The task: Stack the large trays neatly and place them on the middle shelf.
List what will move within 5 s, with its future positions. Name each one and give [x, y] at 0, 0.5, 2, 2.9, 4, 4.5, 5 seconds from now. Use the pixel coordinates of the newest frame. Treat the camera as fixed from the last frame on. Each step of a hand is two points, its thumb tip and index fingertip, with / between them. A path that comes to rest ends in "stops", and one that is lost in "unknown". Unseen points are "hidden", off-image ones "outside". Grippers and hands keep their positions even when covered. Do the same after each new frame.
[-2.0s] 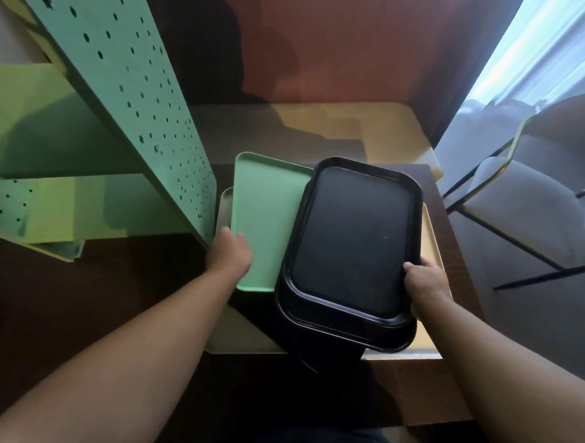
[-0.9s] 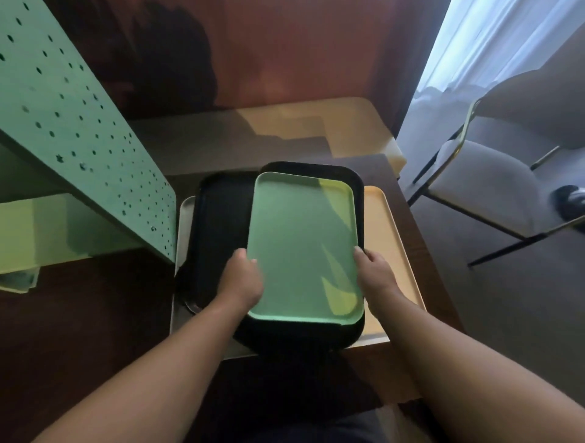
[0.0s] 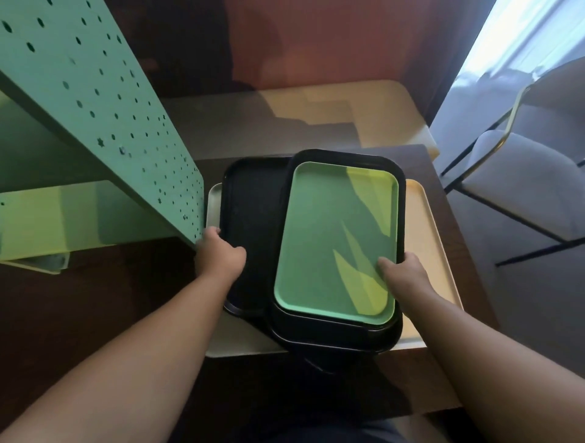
small green tray: [339, 243] [363, 231] hidden hidden hidden hidden hidden
stack of black trays: [338, 253] [357, 248] [296, 384] [283, 390] [324, 330] [290, 105] [266, 177]
black textured tray: [261, 236] [243, 216] [273, 263] [264, 268] [302, 199] [288, 205] [272, 232]
black tray: [320, 361] [320, 361] hidden [358, 297] hidden hidden [258, 164]
left hand: [236, 250]/[217, 231] [197, 187]/[184, 184] [228, 294]/[237, 295] [220, 292]/[230, 291] [257, 235]/[253, 218] [243, 253]/[220, 203] [218, 259]/[195, 231]
right hand: [379, 258]/[388, 259] [406, 253]/[413, 246] [368, 253]/[345, 275] [363, 259]/[366, 266] [392, 233]/[378, 238] [349, 253]/[351, 229] [321, 257]/[324, 235]

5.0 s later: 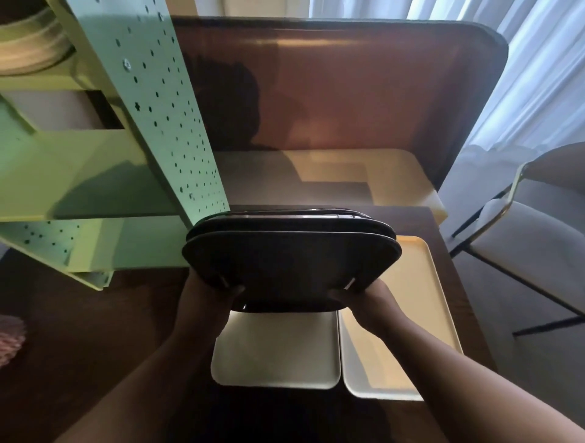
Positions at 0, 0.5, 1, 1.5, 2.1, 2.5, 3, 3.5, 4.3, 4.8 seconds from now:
small green tray: hidden hidden hidden hidden hidden outside outside [2, 329] hidden hidden
stack of black trays: [291, 224] [289, 224] [295, 285] [304, 367] [303, 355] [174, 395] [49, 409] [84, 317] [110, 294] [112, 256]
black textured tray: [291, 269] [284, 275] [295, 251] [310, 272] [283, 267] [143, 291] outside [56, 216] [93, 198] [91, 172]
left hand: [244, 288]/[229, 262] [235, 287]/[217, 259] [240, 270]/[227, 256] [246, 262]/[240, 260] [175, 282]/[194, 306] outside outside outside outside outside/[5, 239]
right hand: [331, 296]/[334, 278] [329, 298]/[334, 284] [334, 287]/[334, 274] [363, 302]/[362, 300] [403, 314]/[378, 310] [311, 399]/[290, 345] [33, 422]/[107, 323] [89, 217]/[111, 229] [130, 241]/[124, 254] [113, 213]/[124, 217]

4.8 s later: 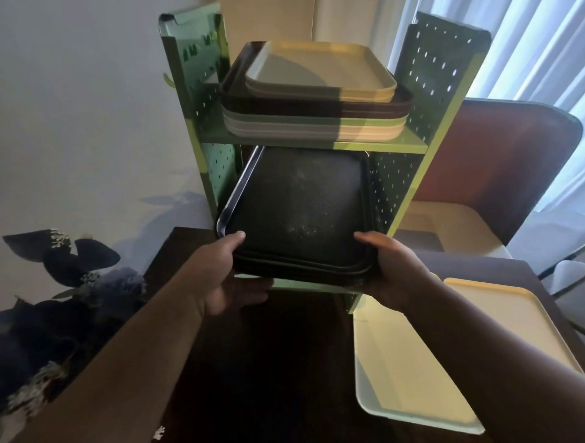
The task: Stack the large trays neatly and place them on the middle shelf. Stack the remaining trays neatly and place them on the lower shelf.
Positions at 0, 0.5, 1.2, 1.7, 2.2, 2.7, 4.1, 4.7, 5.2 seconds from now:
stack of black trays: [297, 276] [301, 257] [310, 248] stops
black textured tray: [302, 206] [303, 195] stops
pale green tray: [411, 361] [411, 361] [411, 361] [419, 340] [456, 331] [532, 358] [519, 331] [471, 399] [365, 393]
beige tray: [512, 338] [512, 338] [512, 338] [512, 338] [512, 338] [515, 366] [492, 377] [428, 430] [328, 402]
left hand: [248, 237]/[258, 252] [269, 236]/[268, 239] [351, 329]/[322, 327] [386, 372]/[373, 381] [400, 345]/[402, 363] [485, 387]/[484, 389] [436, 321]/[427, 333] unknown
right hand: [352, 239]/[342, 243] [356, 229]/[339, 248] [431, 300]/[423, 309] [489, 386]/[493, 376] [522, 352]/[507, 366] outside/[583, 364] outside outside/[565, 391] [458, 356]/[437, 353]

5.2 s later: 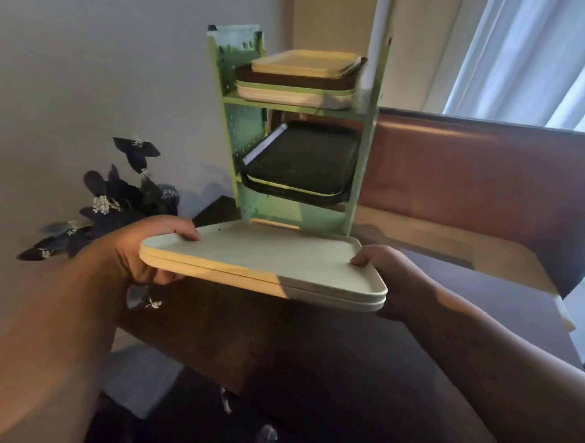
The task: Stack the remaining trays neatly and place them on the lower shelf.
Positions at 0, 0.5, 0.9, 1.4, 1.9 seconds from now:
pale green tray: [270, 258] [254, 242] [269, 232] [272, 240] [281, 226]
beige tray: [261, 286] [269, 312] [286, 291] hidden hidden
left hand: [197, 242]/[193, 263] [192, 228]/[194, 227] [230, 231]/[229, 240] [241, 240]/[245, 243] [251, 243]/[244, 232]
right hand: [355, 269]/[344, 268] [323, 248]/[327, 259] [331, 245]/[327, 249] [316, 290]/[311, 293] [324, 265]/[318, 262]

